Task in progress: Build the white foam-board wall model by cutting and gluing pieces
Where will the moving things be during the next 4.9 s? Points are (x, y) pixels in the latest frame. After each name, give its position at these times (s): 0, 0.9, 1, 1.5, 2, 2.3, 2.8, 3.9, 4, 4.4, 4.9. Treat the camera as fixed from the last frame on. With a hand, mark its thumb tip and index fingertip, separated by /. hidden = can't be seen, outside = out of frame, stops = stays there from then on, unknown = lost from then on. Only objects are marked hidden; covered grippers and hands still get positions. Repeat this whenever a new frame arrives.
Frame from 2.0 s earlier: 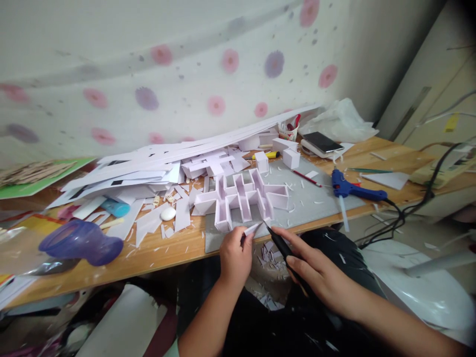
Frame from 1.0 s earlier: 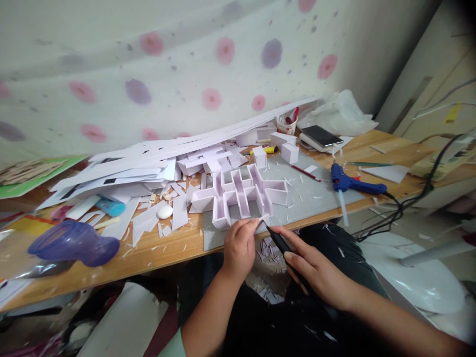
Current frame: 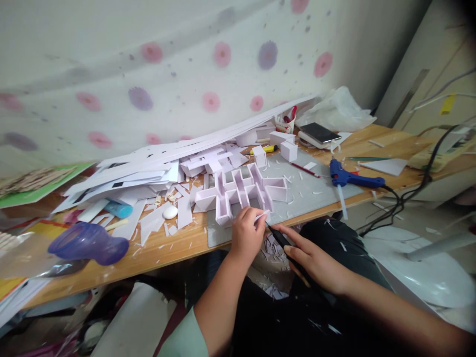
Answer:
black utility knife: (286, 248) (289, 253) (286, 252) (305, 196) (304, 189) stops
squarish white foam-board piece: (261, 219) (197, 232) (193, 232) stops
narrow white foam-board strip: hidden (196, 215) (192, 218) (227, 210) (262, 191) (263, 192) (264, 192) (266, 198) stops
left hand: (262, 215)/(263, 218) (190, 219)/(191, 219) (186, 219)/(186, 220) (214, 208)/(215, 208) (255, 188)/(257, 192) (256, 188)/(258, 191) (257, 188)/(259, 190) (263, 197)/(264, 202) stops
right hand: (282, 246)/(269, 226) (289, 257)/(274, 231) (287, 256)/(272, 232) (302, 207)/(301, 186) (285, 211)/(274, 203) (271, 226)/(264, 207) (265, 224)/(263, 204) (270, 231)/(263, 223) stops

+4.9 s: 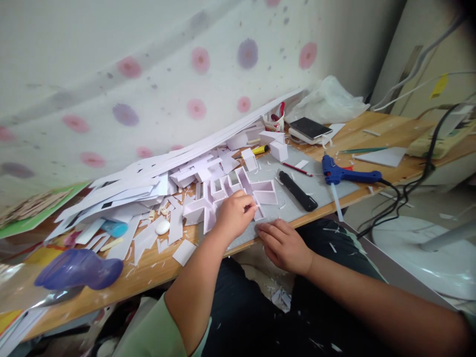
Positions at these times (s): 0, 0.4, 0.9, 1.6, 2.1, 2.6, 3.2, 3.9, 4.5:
squarish white foam-board piece: (184, 253) (184, 253) (184, 253) (184, 253) (184, 253) (184, 253) (185, 255) (190, 255) (198, 260)
left hand: (254, 206)/(255, 214) (254, 208)/(255, 214) (254, 207)/(254, 214) (254, 207)/(255, 214) (254, 207)/(256, 214) (254, 209)/(255, 216) (184, 245)/(189, 242) (186, 263)/(178, 252) (185, 266)/(183, 258)
right hand: (265, 243)/(254, 234) (265, 243)/(254, 235) (265, 243)/(255, 234) (265, 244)/(255, 234) (265, 244)/(255, 234) (266, 245)/(255, 235) (268, 244)/(255, 237) (259, 216)/(254, 207) (260, 211)/(255, 214)

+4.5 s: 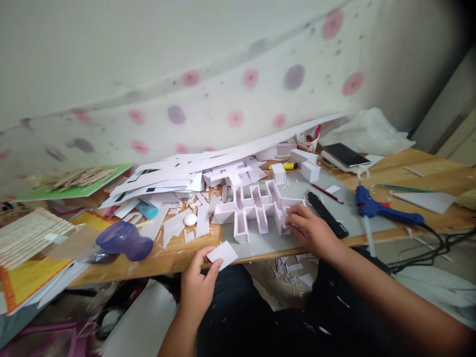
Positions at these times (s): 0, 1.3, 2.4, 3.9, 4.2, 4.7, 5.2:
squarish white foam-board piece: (222, 256) (252, 299) hidden (307, 243) (312, 244) (294, 257) (282, 235)
left hand: (217, 258)/(215, 251) (247, 299)/(246, 285) (248, 246)/(259, 225) (303, 242)/(295, 231) (307, 242)/(299, 233) (289, 257)/(286, 243) (273, 238)/(271, 234)
right hand: (292, 225)/(286, 227) (268, 222)/(265, 225) (265, 223)/(264, 226) (332, 235)/(335, 249) (332, 237)/(338, 248) (314, 246)/(319, 262) (296, 239)/(292, 238)

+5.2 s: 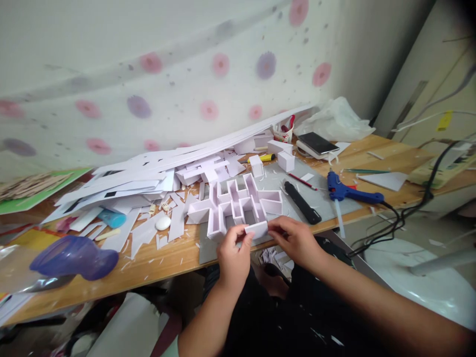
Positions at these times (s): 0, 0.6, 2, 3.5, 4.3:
black utility knife: (302, 202) (302, 202) (289, 258) (283, 263) (284, 268)
left hand: (249, 234)/(247, 231) (250, 229)/(250, 228) (249, 228)/(250, 230) (252, 236)/(252, 239) (259, 231)/(261, 228)
right hand: (271, 232)/(267, 232) (277, 231)/(267, 221) (281, 243)/(270, 229) (276, 256)/(264, 237) (278, 257)/(267, 239)

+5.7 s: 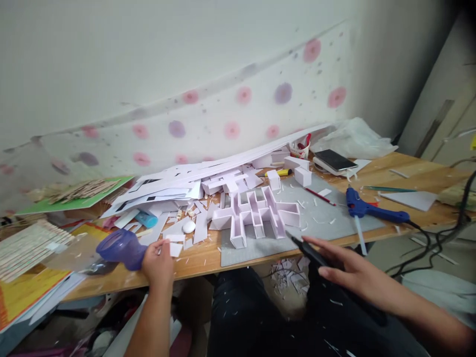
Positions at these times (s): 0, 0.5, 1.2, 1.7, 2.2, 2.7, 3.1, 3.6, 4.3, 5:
black utility knife: (318, 261) (313, 201) (315, 205) (315, 205) (315, 205) (315, 205) (315, 205) (313, 201) (311, 266) (302, 287)
narrow white foam-board strip: (175, 238) (236, 223) (284, 232) (281, 239) (280, 246) (278, 252) (282, 260) (276, 272) (280, 264) (276, 287)
left hand: (171, 239)/(169, 240) (223, 220)/(220, 222) (274, 224)/(271, 219) (272, 234)/(269, 234) (273, 243)/(270, 243) (280, 251)/(278, 249) (284, 257)/(281, 259) (276, 263)/(273, 275) (278, 253)/(276, 266) (274, 269)/(270, 279)
right hand: (317, 262)/(303, 234) (313, 208)/(310, 194) (291, 237)/(282, 224) (300, 243)/(292, 235) (290, 250)/(287, 248) (296, 244)/(301, 261) (292, 255)/(294, 261) (310, 207)/(310, 198) (311, 280)/(294, 263) (294, 304)/(290, 280)

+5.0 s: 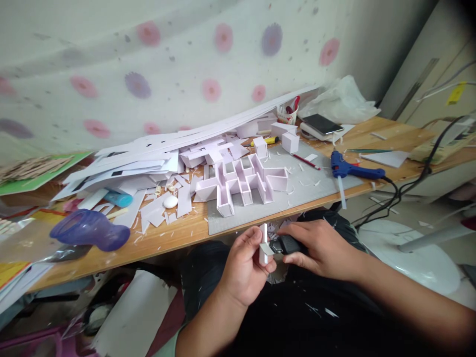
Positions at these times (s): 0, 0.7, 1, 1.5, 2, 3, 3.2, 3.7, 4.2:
black utility knife: (290, 244) (290, 241) (291, 241) (287, 251) (289, 248) (308, 165) (301, 168) hidden hidden
narrow white foam-board strip: (265, 247) (264, 253) (266, 255) (267, 254) (266, 255) (268, 249) (264, 231) (274, 176) (269, 184)
left hand: (263, 231)/(259, 241) (265, 238)/(262, 247) (267, 241)/(263, 254) (264, 238)/(263, 248) (265, 241)/(263, 250) (267, 236)/(270, 249) (268, 229)/(264, 237) (255, 191)/(265, 184) (249, 194)/(265, 185)
right hand: (283, 259)/(278, 240) (284, 256)/(282, 239) (286, 252)/(283, 237) (285, 265)/(281, 250) (285, 263)/(282, 248) (310, 176)/(305, 160) (299, 175)/(295, 166) (278, 171)/(278, 172) (271, 173)/(269, 178)

